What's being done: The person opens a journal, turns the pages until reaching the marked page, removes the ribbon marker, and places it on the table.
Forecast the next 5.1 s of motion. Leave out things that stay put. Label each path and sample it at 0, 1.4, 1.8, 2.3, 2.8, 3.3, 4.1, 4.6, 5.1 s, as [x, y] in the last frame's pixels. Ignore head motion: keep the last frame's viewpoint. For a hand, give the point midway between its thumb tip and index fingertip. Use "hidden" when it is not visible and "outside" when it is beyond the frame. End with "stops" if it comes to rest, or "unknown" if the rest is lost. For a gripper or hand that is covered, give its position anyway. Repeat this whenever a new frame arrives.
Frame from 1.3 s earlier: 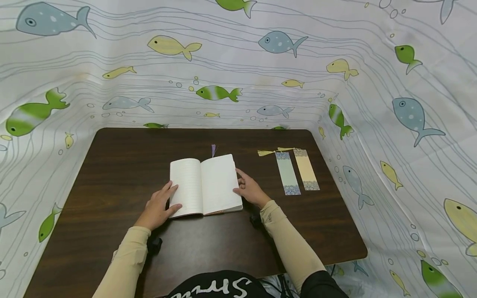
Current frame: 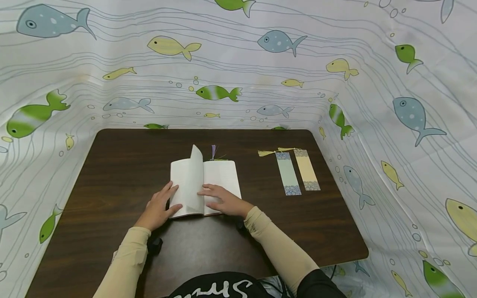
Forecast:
right hand: [197, 200] [191, 211] [204, 200] [227, 197] [228, 196] [227, 194] [227, 192] [228, 189] [228, 184]

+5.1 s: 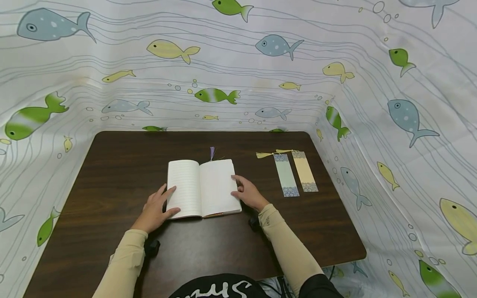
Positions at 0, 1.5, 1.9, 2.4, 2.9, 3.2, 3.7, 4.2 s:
red bookmark with purple tassel: hidden [211, 186] [211, 186] [215, 188] [244, 183] [260, 183] [265, 183] [265, 182]
right hand: [227, 186] [187, 216] [188, 214] [205, 202] [239, 194] [254, 194] [262, 191] [261, 191]

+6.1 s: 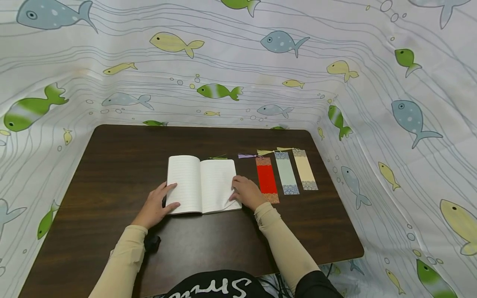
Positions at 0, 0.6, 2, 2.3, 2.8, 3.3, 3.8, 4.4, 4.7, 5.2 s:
left hand: [173, 195] [172, 195] [160, 185] [167, 187] [173, 194] stops
right hand: [226, 195] [226, 180] [193, 207] [194, 206] [216, 199] [226, 197] [226, 196] [228, 200] [226, 195] [230, 179]

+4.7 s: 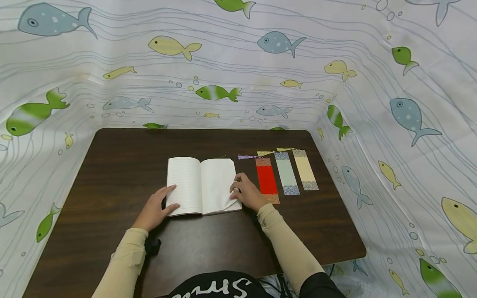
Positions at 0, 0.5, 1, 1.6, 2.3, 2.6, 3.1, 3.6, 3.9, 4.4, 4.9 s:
right hand: [226, 196] [229, 180] [226, 178] [219, 176] [199, 185] [192, 195] [193, 203] [227, 195] [229, 195] [227, 196] [227, 188]

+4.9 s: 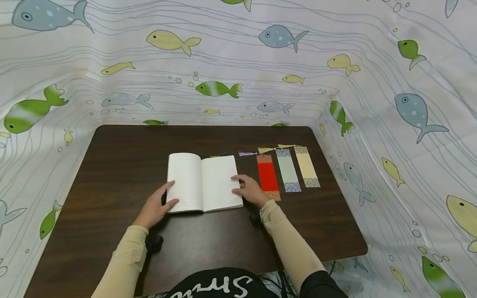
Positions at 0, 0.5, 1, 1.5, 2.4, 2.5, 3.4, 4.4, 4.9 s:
right hand: [227, 185] [228, 178] [224, 177] [214, 175] [186, 198] [186, 202] [222, 194] [226, 193] [225, 185]

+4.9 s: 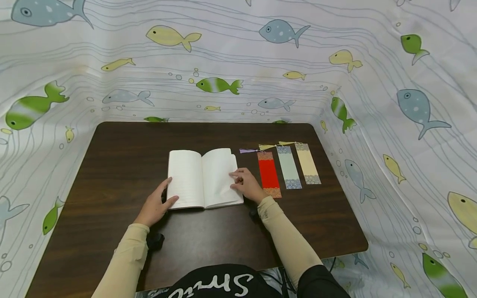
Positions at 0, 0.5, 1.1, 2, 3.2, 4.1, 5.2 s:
right hand: [225, 182] [230, 175] [229, 174] [215, 168] [198, 191] [229, 188] [229, 180]

